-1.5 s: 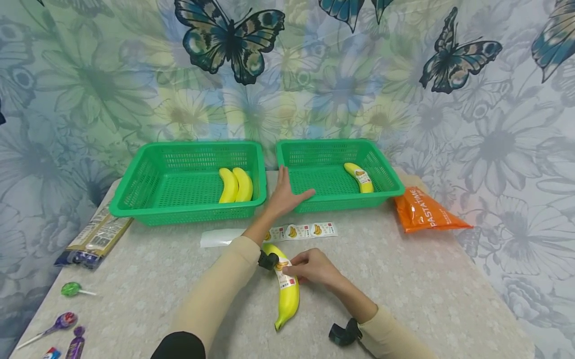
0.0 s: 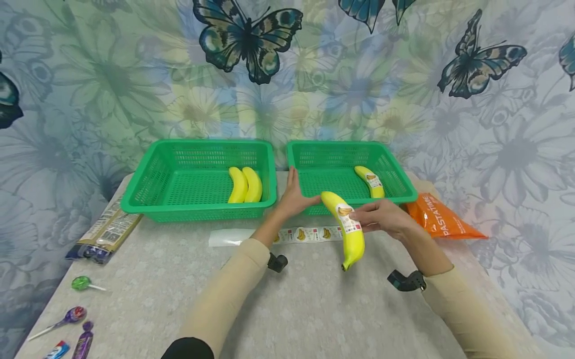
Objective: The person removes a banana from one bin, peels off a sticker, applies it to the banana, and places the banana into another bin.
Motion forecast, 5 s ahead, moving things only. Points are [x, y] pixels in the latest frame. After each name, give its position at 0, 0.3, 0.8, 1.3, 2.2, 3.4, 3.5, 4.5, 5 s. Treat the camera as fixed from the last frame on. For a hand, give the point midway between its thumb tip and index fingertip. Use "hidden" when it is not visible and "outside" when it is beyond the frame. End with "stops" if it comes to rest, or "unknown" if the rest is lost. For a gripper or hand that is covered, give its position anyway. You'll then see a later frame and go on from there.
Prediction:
yellow banana with sticker: [350, 226] [363, 190] [367, 167] [362, 169] [360, 183] stops
right hand: [342, 214] [356, 182] [360, 157] [355, 163] [354, 178] [350, 180] [351, 180] [352, 174] [337, 180]

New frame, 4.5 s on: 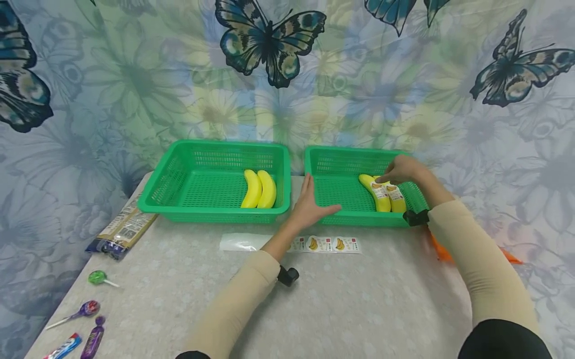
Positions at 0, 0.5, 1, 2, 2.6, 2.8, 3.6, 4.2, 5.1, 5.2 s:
left hand: [317, 189] [313, 199] [262, 205] [151, 187] stops
right hand: [371, 182] [355, 189] [334, 203] [315, 217] [311, 220] [307, 219] [263, 187] [247, 172] [242, 172] [242, 173]

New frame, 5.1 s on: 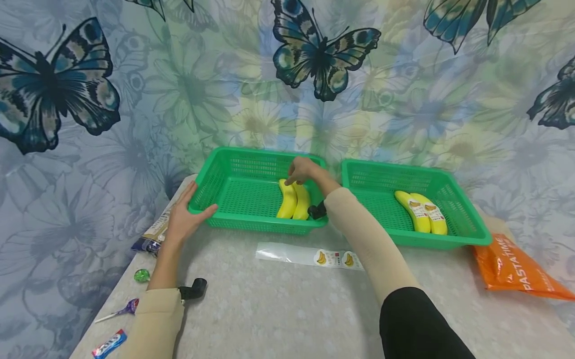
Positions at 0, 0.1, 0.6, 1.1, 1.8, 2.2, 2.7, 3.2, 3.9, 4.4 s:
yellow banana: [288, 199] [288, 199] [287, 200] [284, 201] [284, 199] [289, 194] [295, 191] [309, 186] [336, 217] [346, 250]
right hand: [280, 181] [280, 182] [279, 190] [275, 195] [275, 191] [280, 186] [287, 183] [302, 177] [323, 206] [333, 238]

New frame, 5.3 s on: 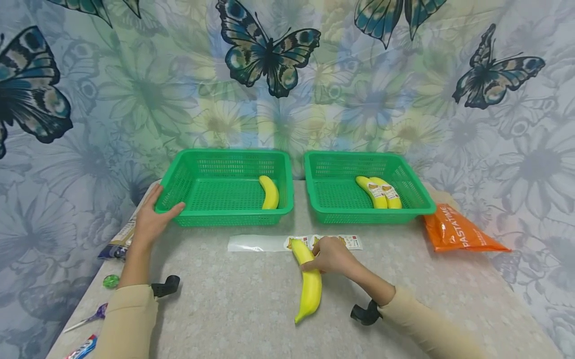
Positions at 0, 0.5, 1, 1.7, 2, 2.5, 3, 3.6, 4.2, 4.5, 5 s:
yellow banana: [311, 279] [313, 288] stops
right hand: [302, 269] [304, 277] [305, 278] [304, 279] [303, 279] [303, 280] [302, 280] [301, 281] [292, 245] [288, 240] [283, 243]

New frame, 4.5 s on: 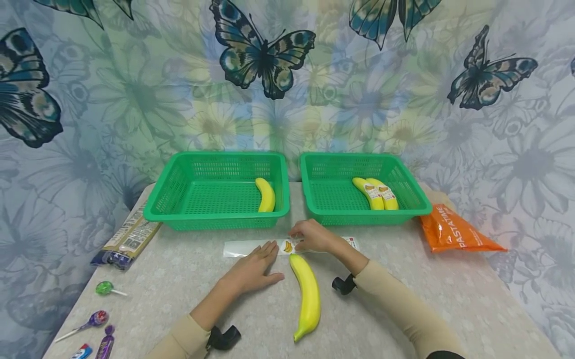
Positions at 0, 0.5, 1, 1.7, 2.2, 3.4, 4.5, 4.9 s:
white banana label sticker: [291, 246] [290, 245] [291, 247] [293, 246] [305, 244] [312, 283] stops
right hand: [285, 243] [280, 246] [280, 243] [284, 239] [296, 236] [305, 273] stops

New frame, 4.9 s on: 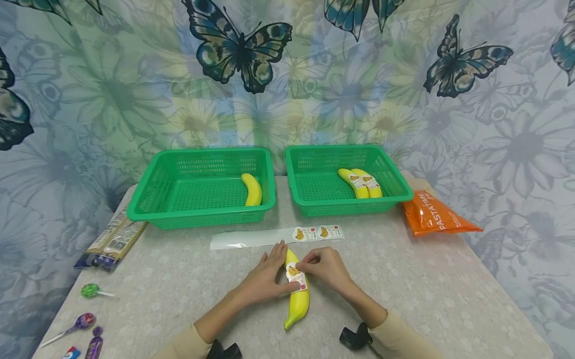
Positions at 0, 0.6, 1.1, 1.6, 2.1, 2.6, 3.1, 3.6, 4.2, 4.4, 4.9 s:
right hand: [291, 267] [296, 279] [295, 270] [295, 270] [294, 270] [292, 268] [291, 271] [290, 270] [290, 274] [290, 274] [295, 270]

